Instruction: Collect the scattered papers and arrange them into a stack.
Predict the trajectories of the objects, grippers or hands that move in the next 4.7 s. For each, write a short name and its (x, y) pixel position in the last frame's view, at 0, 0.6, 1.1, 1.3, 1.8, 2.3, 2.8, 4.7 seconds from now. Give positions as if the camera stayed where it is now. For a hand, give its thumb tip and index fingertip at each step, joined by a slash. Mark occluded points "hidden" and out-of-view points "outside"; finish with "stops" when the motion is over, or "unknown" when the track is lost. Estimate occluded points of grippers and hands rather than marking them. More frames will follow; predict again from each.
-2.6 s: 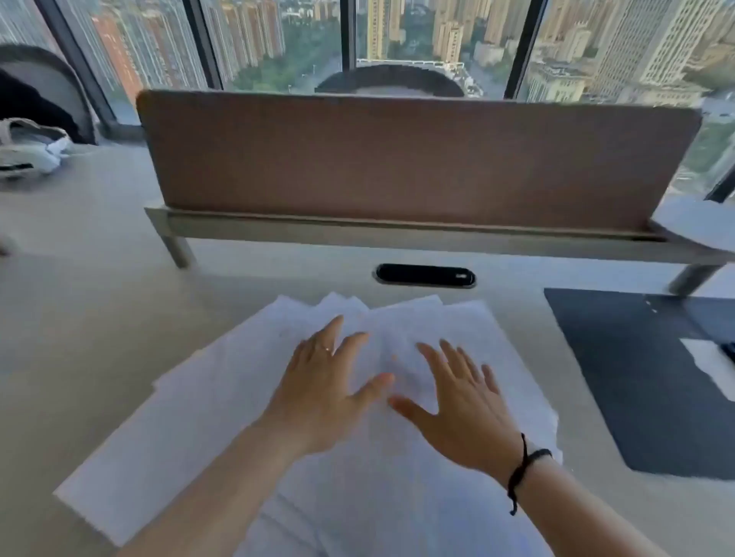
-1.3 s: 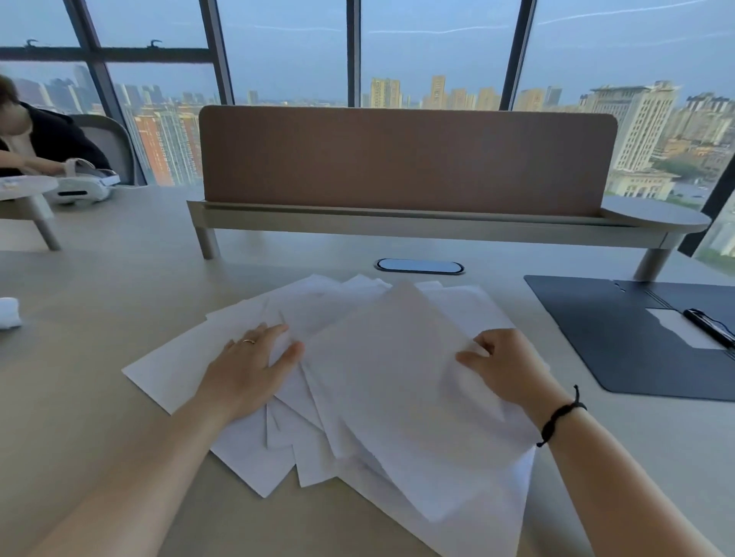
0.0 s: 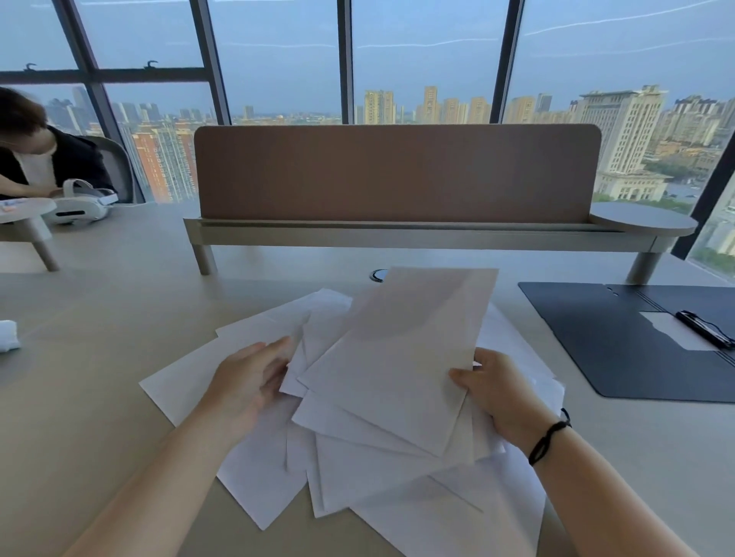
bunch of white paper sheets: (385, 385) (368, 398) (360, 362) (360, 365) (363, 397) (372, 389) (367, 397) (327, 385)
left hand: (294, 344)/(285, 344) (316, 371)/(319, 365) (282, 350)/(289, 343) (274, 356)/(283, 348) (300, 382)/(290, 351) (282, 381)/(273, 353) (291, 383)/(292, 380) (249, 359)/(268, 355)
right hand: (454, 378)/(440, 365) (432, 394)/(419, 374) (443, 335)/(485, 314) (467, 339)/(480, 332) (472, 355)/(484, 381) (509, 343)/(529, 366) (473, 370)/(471, 358) (372, 442)/(369, 421)

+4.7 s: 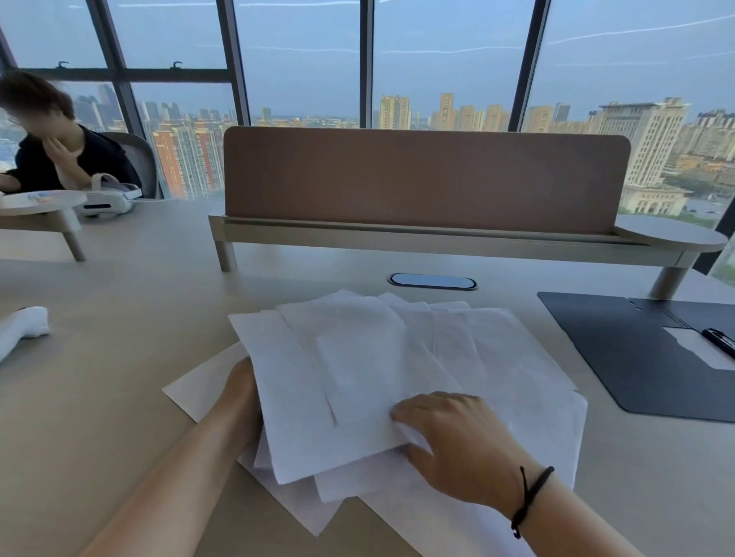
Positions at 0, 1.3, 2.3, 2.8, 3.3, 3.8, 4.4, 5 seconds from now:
bunch of white paper sheets: (350, 385) (364, 312) (403, 261) (421, 286) (422, 303) (411, 306) (402, 298) (396, 305)
left hand: (273, 355)/(291, 353) (295, 344)/(299, 346) (322, 283)/(309, 259) (303, 244)/(296, 210) (323, 317)/(334, 313) (321, 307)/(330, 304) (305, 312)/(315, 292) (292, 306)/(305, 287)
right hand: (393, 444)/(389, 423) (489, 316)/(531, 314) (494, 285)/(487, 272) (548, 266)/(536, 240) (597, 286)/(559, 285) (543, 336)/(512, 328) (569, 274)/(595, 241) (543, 335)/(528, 329)

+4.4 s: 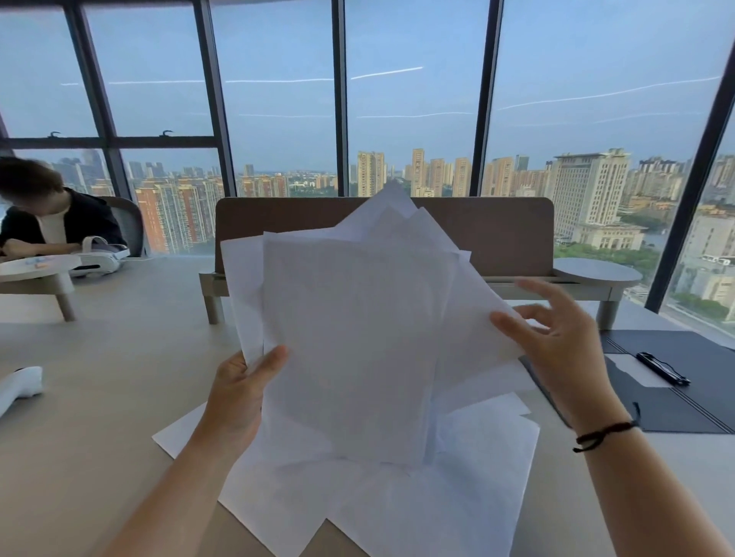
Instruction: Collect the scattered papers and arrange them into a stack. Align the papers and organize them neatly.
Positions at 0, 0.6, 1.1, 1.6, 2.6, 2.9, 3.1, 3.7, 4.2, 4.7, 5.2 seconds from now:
bunch of white paper sheets: (367, 339) (365, 346) (355, 329) (360, 337) (370, 351) (373, 368) (374, 365) (381, 356) (376, 353) (244, 354) (281, 323)
left hand: (290, 354)/(297, 338) (279, 350)/(289, 334) (269, 339)/(279, 325) (276, 346)/(287, 335) (323, 331)/(327, 309) (321, 370)/(327, 357) (337, 342)/(331, 333) (329, 347)/(340, 339) (328, 366)/(335, 371) (250, 383)/(271, 369) (287, 353)/(280, 364)
right hand: (493, 313)/(509, 288) (482, 363)/(473, 359) (462, 374)/(446, 406) (497, 365)/(458, 360) (430, 302)/(438, 274) (426, 362)/(434, 331) (426, 327)/(431, 310) (427, 356)/(421, 348) (416, 385)/(406, 399) (418, 412)/(446, 380) (406, 408)/(436, 377)

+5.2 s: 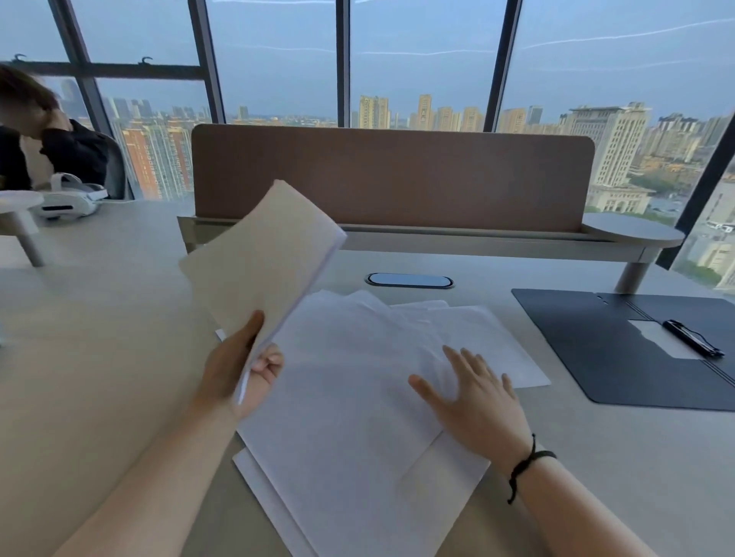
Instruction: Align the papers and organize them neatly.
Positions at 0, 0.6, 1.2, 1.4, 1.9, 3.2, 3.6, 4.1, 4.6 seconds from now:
bunch of white paper sheets: (266, 276) (272, 293) (272, 294) (271, 294) (284, 303) (272, 286) (255, 291) (257, 286) (270, 282)
left hand: (273, 311)/(266, 323) (271, 330)/(274, 333) (265, 327)/(272, 322) (265, 328)/(266, 328) (272, 330)/(283, 328) (250, 312)/(263, 313) (251, 316)/(254, 317) (250, 318)/(261, 314) (262, 318)/(279, 314)
right hand: (412, 377)/(445, 341) (423, 399)/(485, 386) (500, 368)/(501, 345) (473, 371)/(463, 360) (496, 352)/(491, 343) (448, 341)/(459, 327) (427, 352)/(445, 337) (410, 360)/(464, 399) (390, 385)/(439, 377)

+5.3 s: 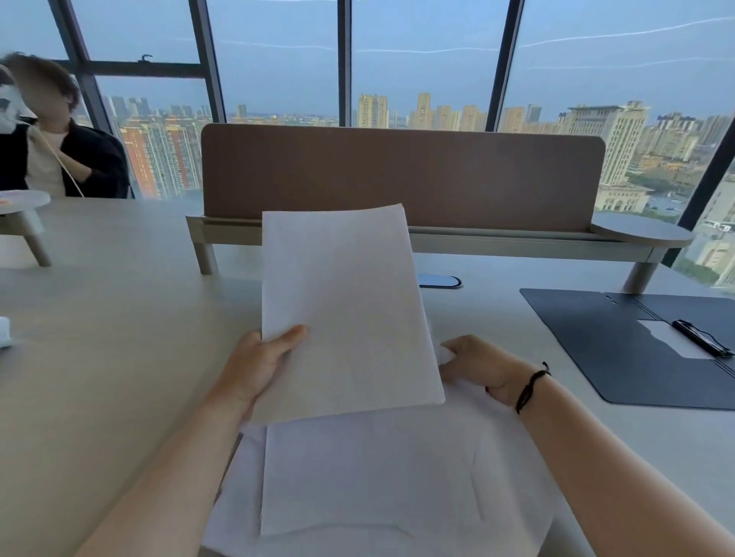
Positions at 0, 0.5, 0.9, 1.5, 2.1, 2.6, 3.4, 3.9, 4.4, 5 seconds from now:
bunch of white paper sheets: (342, 322) (384, 370) (388, 400) (390, 400) (392, 365) (410, 177) (421, 278) (405, 313) (383, 282) (375, 250)
left hand: (311, 331)/(314, 334) (316, 341)/(325, 342) (331, 356)/(341, 361) (335, 367)/(340, 360) (341, 359)/(338, 344) (327, 229)/(337, 229) (370, 305)/(359, 267) (340, 309)/(320, 263) (322, 282)/(326, 267) (283, 217)/(291, 207)
right hand: (431, 383)/(427, 380) (472, 347)/(462, 341) (461, 357)/(469, 392) (473, 406)/(458, 399) (481, 389)/(460, 350) (480, 264)/(475, 260) (506, 218)/(501, 203) (492, 244)/(475, 248) (463, 365)/(472, 349) (506, 268)/(540, 295)

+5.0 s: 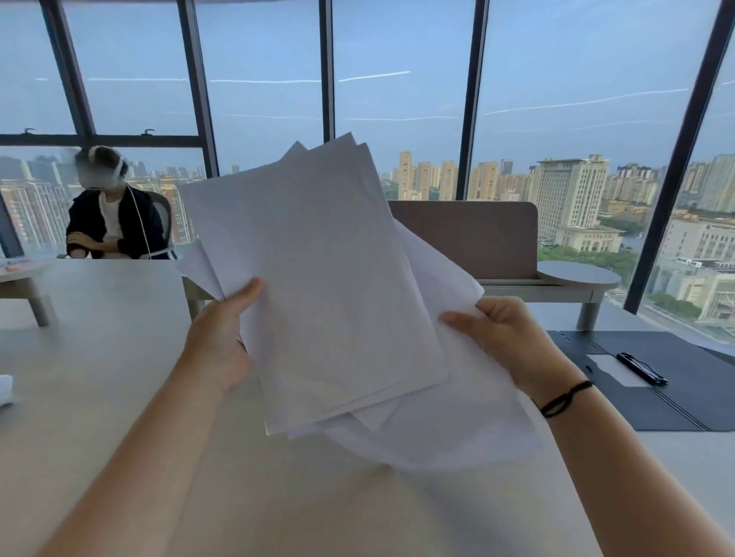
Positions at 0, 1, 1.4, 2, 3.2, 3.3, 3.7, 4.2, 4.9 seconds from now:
bunch of white paper sheets: (339, 304) (351, 431) (319, 416) (318, 431) (300, 430) (301, 434) (322, 444) (330, 383) (339, 341)
left hand: (266, 281)/(273, 272) (254, 389)/(259, 384) (236, 378)/(248, 384) (268, 401)/(261, 385) (263, 394)/(259, 385) (267, 392)/(260, 389) (286, 378)/(281, 388) (283, 350)/(281, 337) (280, 271)/(275, 254)
right hand: (441, 315)/(470, 335) (473, 429)/(474, 435) (501, 391)/(505, 402) (439, 393)/(447, 403) (474, 348)/(473, 349) (436, 359)/(439, 364) (351, 384)/(358, 378) (369, 356)/(373, 356) (387, 297)/(390, 293)

